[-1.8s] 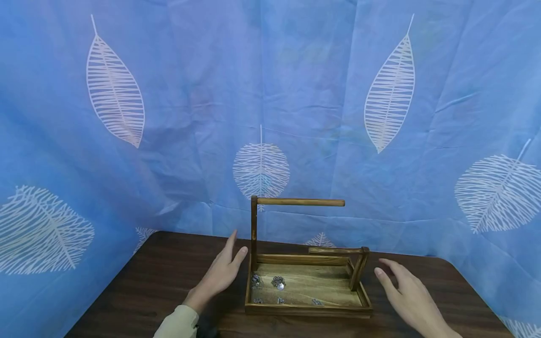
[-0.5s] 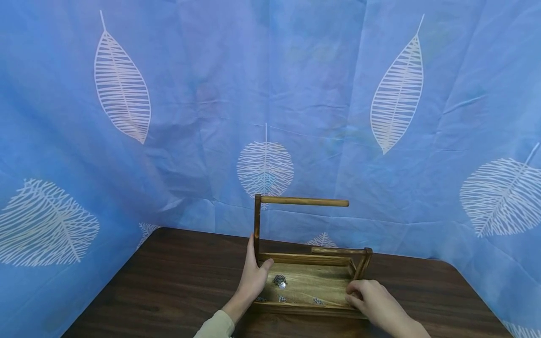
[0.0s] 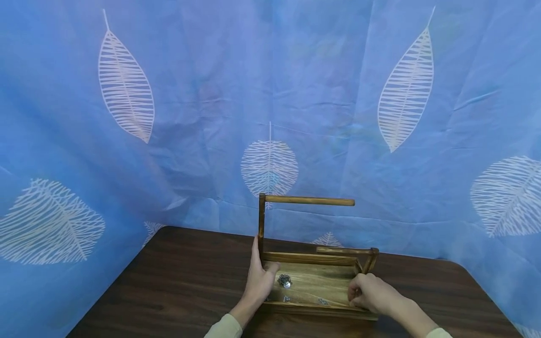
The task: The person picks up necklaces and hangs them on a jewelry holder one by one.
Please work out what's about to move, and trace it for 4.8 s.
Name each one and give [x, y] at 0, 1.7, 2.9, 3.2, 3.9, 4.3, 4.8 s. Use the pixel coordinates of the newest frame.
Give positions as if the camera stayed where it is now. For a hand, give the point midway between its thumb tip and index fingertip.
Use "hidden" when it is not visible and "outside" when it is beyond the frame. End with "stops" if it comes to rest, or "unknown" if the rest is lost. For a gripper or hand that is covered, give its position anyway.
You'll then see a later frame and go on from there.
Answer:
thin gold necklace: hidden hidden [331, 283] [321, 275] [304, 269] [297, 258] [289, 251]

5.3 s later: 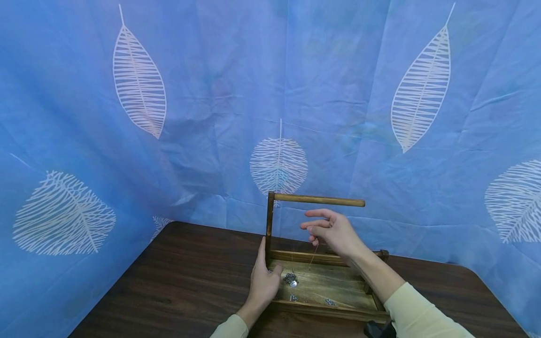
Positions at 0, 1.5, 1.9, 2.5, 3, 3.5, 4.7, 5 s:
thin gold necklace: [298, 255] [322, 260] [329, 263] [346, 267] [358, 269] [362, 271] stops
right hand: [313, 222] [329, 221] [340, 223] [355, 227] [368, 229] [376, 230] [378, 244] [378, 247]

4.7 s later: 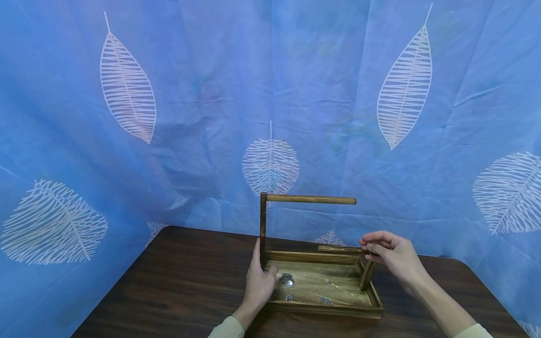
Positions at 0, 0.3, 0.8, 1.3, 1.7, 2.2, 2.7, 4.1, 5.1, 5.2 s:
thin gold necklace: [352, 270] [352, 271] [351, 272] [352, 270] [352, 271] [366, 269] stops
right hand: [370, 241] [369, 244] [369, 250] [369, 252] [366, 255] [335, 283] [328, 301] [337, 304] [332, 303] [331, 304]

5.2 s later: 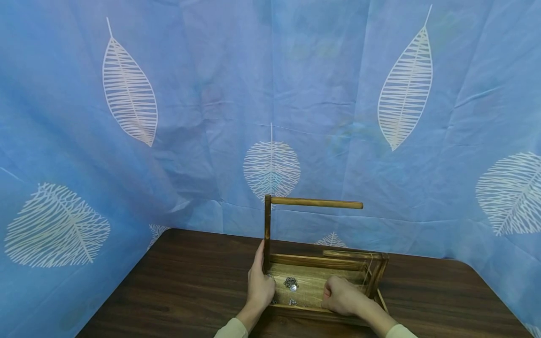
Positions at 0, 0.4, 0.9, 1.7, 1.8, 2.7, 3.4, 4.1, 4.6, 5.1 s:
thin silver necklace with small pendant: hidden hidden [323, 302] [325, 299] [325, 299] [316, 289] [311, 282] [304, 271] [302, 262] [309, 262]
right hand: [333, 306] [332, 303] [330, 291] [335, 286] [333, 285] [323, 268] [313, 246] [307, 228] [309, 224] [321, 226]

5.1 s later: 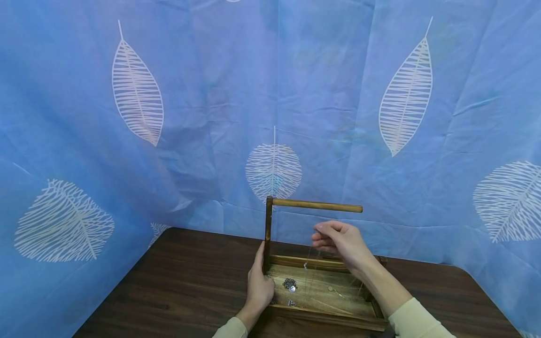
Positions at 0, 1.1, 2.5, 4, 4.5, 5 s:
thin silver necklace with small pendant: [309, 263] [330, 268] [346, 277] stops
right hand: [321, 228] [340, 232] [356, 246] [357, 268] [355, 272] [320, 296]

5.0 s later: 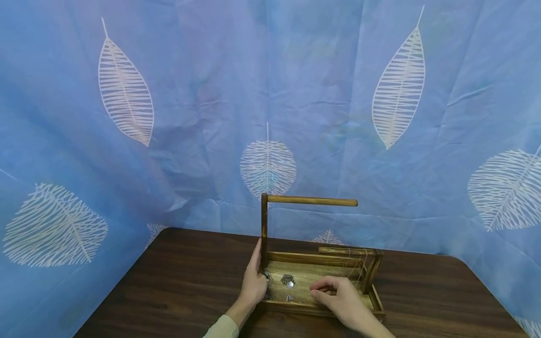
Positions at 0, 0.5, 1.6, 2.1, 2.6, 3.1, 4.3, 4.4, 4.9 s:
right hand: [317, 291] [298, 298] [302, 303] [300, 302] [300, 300] [296, 299] [298, 300] [298, 299] [295, 289]

